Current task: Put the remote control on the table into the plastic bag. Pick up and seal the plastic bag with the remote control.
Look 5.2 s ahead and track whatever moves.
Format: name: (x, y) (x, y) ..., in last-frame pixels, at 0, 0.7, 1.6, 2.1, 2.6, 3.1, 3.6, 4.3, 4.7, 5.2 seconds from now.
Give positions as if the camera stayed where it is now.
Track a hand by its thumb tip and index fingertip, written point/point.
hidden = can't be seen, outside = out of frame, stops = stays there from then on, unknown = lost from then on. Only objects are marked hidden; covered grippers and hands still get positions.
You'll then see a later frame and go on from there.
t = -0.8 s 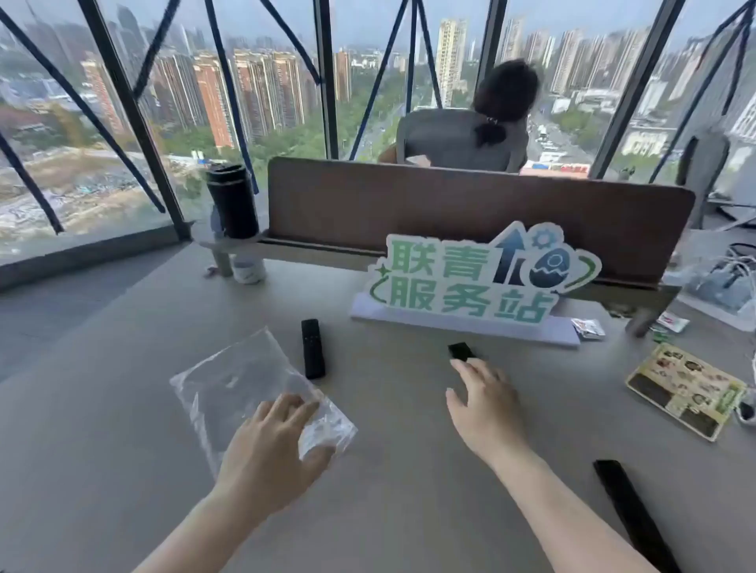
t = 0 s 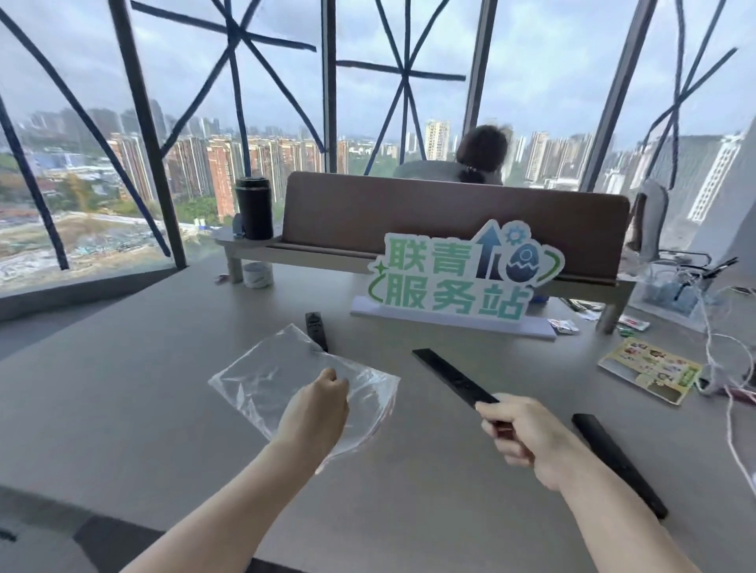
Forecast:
clear plastic zip bag: (301, 390) (372, 428) (376, 437) (278, 373) (178, 375) (169, 392) (159, 401) (227, 411) (332, 368) (449, 425)
long slim black remote: (463, 385) (411, 447) (404, 469) (264, 416) (180, 408) hidden hidden hidden (349, 437) (469, 504)
wide black remote: (618, 463) (608, 451) (409, 472) (259, 403) (191, 400) hidden hidden hidden (320, 422) (421, 456)
short black remote: (317, 332) (317, 332) (317, 332) (317, 332) (317, 332) (324, 344) (256, 393) (287, 405) (311, 415) (412, 453)
left hand: (341, 391)/(342, 394) (417, 417)/(423, 423) (397, 421)/(395, 437) (231, 291)/(242, 305) (199, 303)/(203, 311) (228, 344)/(238, 341) (227, 353)/(234, 352) (165, 410)/(183, 387) (250, 272)/(248, 267) (361, 329)/(364, 317)
right hand: (478, 413)/(492, 417) (624, 472)/(619, 463) (459, 466)/(448, 485) (403, 416)/(394, 424) (314, 345)/(320, 361) (319, 356)/(323, 364) (276, 391)/(274, 408) (295, 365)/(285, 360) (421, 243)/(399, 246) (531, 289)/(523, 306)

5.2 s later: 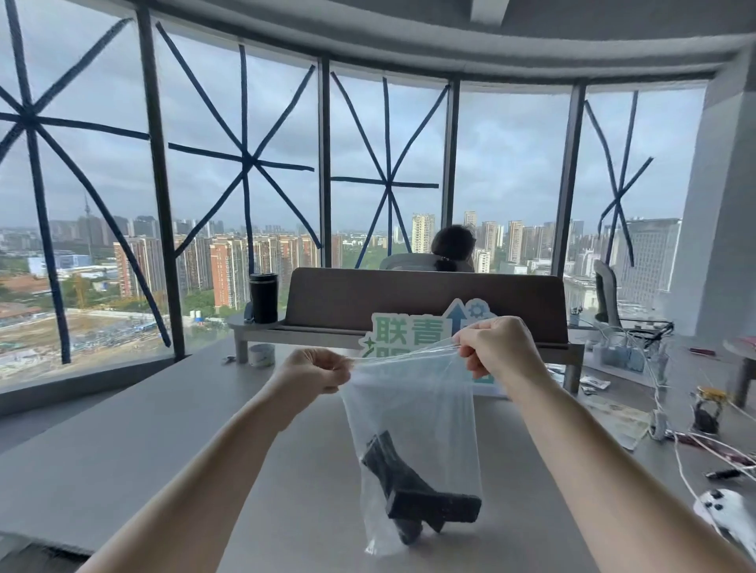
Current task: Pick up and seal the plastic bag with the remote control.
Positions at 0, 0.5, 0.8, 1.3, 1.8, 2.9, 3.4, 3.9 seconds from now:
clear plastic zip bag: (416, 447) (448, 438) (449, 435) (450, 436) (448, 440) (384, 423) (302, 370) (276, 399)
long slim black remote: (433, 507) (459, 517) (450, 515) (447, 516) (446, 517) (377, 506) (303, 428) hidden
wide black remote: (402, 487) (434, 479) (433, 478) (434, 489) (434, 491) (371, 481) (296, 412) hidden
short black remote: (392, 479) (418, 459) (416, 459) (415, 458) (414, 460) (349, 444) (280, 389) hidden
left hand: (350, 377)/(352, 369) (389, 355)/(392, 355) (408, 351)/(410, 348) (408, 354)/(409, 353) (405, 352)/(408, 357) (322, 332)/(329, 335) (245, 317)/(253, 312) (223, 407)/(225, 405)
right hand: (464, 342)/(460, 354) (481, 327)/(483, 332) (427, 351)/(433, 354) (417, 355)/(421, 357) (412, 349)/(414, 355) (459, 348)/(469, 365) (349, 303)/(349, 314) (305, 423)/(307, 427)

